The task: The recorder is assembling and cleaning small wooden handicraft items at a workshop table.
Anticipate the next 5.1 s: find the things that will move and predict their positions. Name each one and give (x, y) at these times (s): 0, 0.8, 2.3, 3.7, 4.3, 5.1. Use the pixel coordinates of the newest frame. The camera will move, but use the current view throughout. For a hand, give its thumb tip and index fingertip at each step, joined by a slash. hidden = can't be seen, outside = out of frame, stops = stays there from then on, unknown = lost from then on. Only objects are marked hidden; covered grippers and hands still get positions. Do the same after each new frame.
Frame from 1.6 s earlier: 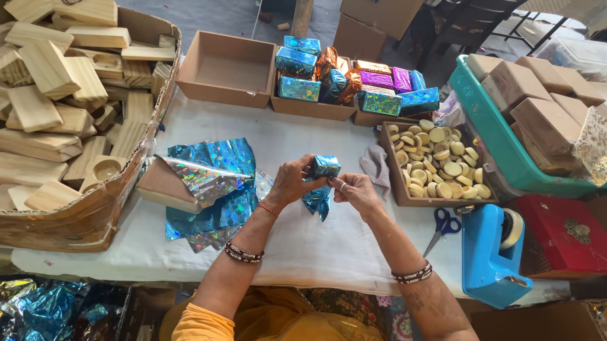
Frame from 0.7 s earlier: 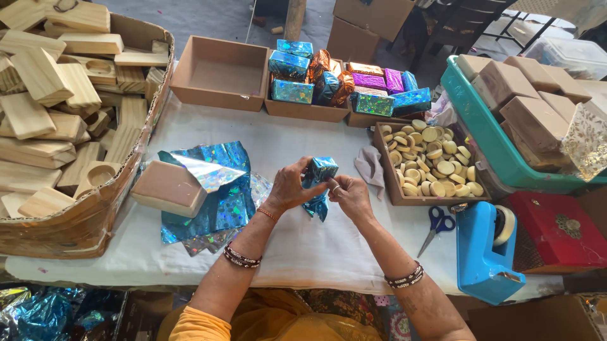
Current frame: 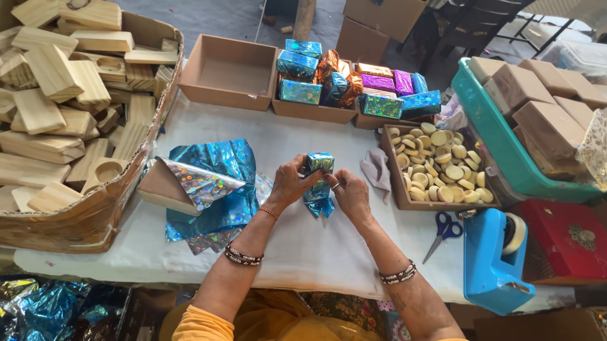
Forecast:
block wrapped in blue holographic foil: (319, 178) (315, 173) (340, 148) (325, 174) (324, 175) (325, 179)
left hand: (321, 172)/(313, 161) (317, 162)/(309, 157) (322, 168)/(315, 157) (328, 174)/(326, 164) (328, 175)/(326, 154) (330, 172)/(329, 168)
right hand: (326, 175)/(335, 182) (328, 172)/(326, 175) (349, 158)/(343, 151) (332, 180)/(338, 167) (338, 175)/(335, 170) (336, 176)/(335, 166)

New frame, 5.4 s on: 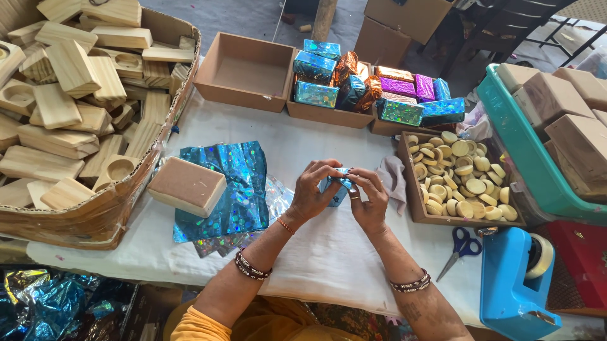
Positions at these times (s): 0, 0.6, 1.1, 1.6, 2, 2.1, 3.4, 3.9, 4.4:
left hand: (343, 181)/(341, 176) (339, 181)/(341, 176) (336, 181)/(338, 178) (338, 182)/(338, 181) (339, 181)/(336, 179) (339, 180)/(336, 178) (344, 184)/(333, 163) stops
right hand: (352, 188)/(349, 175) (352, 185)/(348, 176) (347, 187)/(345, 175) (346, 185)/(346, 177) (348, 186)/(345, 177) (348, 186)/(344, 176) (346, 180)/(352, 163) stops

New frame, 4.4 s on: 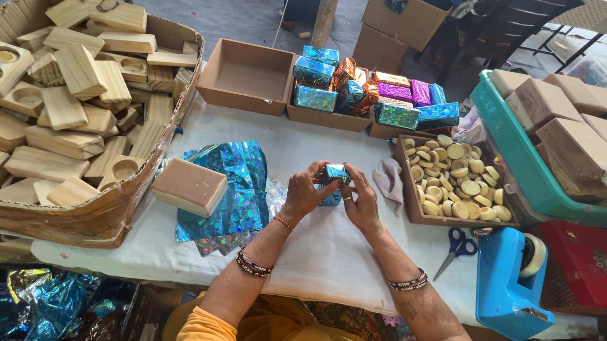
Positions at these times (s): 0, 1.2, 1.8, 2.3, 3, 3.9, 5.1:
right hand: (342, 184)/(345, 163) (349, 186)/(348, 163) (347, 187)/(351, 162) (351, 185)/(354, 163) (363, 183)/(351, 170) (367, 179)/(352, 174) (343, 184)/(346, 177)

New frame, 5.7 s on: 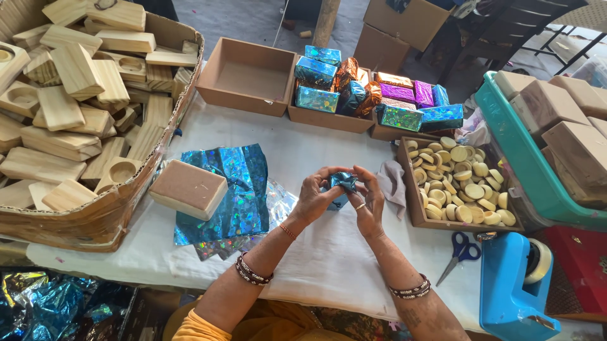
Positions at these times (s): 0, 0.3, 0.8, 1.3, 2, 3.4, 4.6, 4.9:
left hand: (344, 188)/(347, 172) (343, 185)/(345, 181) (341, 188)/(344, 184) (339, 191)/(344, 187) (336, 191)/(342, 184) (344, 188)/(336, 165) stops
right hand: (349, 192)/(356, 168) (346, 190)/(349, 179) (349, 192)/(351, 186) (352, 191)/(351, 186) (348, 191)/(349, 188) (349, 185)/(355, 167) (383, 190)/(382, 184) (447, 253)/(446, 249)

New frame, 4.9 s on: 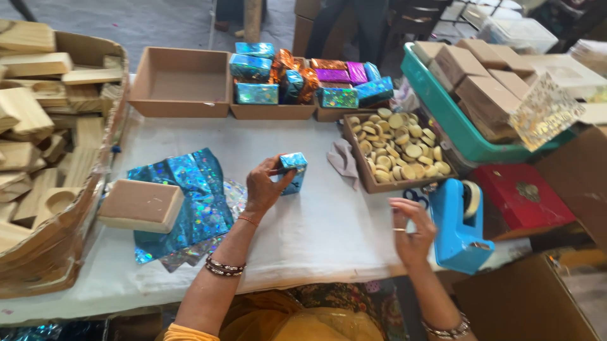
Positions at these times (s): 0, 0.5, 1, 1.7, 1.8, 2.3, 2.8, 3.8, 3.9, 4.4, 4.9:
small piece of clear tape: hidden hidden hidden (479, 258) (480, 256) (482, 260) (397, 237) (296, 167) (293, 164) hidden hidden
right hand: (396, 209)/(395, 205) (488, 232)/(492, 235) (491, 236)/(488, 241) (478, 261)/(475, 266) (478, 260)/(476, 264) (482, 261)/(480, 266) (396, 238)/(391, 237) (299, 166)/(299, 173) (295, 162)/(296, 170) stops

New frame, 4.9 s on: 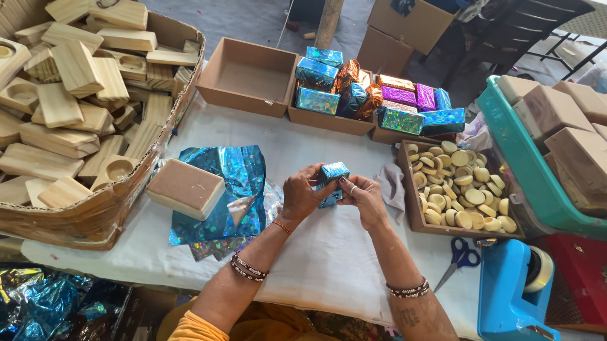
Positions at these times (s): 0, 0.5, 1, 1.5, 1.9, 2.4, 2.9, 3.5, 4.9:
block wrapped in blue holographic foil: (331, 182) (331, 183) (331, 182) (328, 181) (326, 180) (318, 176) (324, 175) (328, 177) (331, 184)
left hand: (336, 181)/(324, 164) (336, 183)/(326, 166) (340, 187)/(325, 168) (332, 177)/(320, 167) (329, 172)/(316, 164) (311, 161)/(303, 160) (306, 158)/(310, 158) (310, 164)/(304, 160) (320, 180)/(312, 165)
right hand: (343, 179)/(341, 188) (343, 180)/(342, 188) (343, 180)/(341, 189) (335, 181)/(338, 194) (333, 181)/(339, 194) (339, 179)/(343, 186) (332, 184)/(331, 173) (336, 191)/(342, 172) (349, 182)/(355, 174)

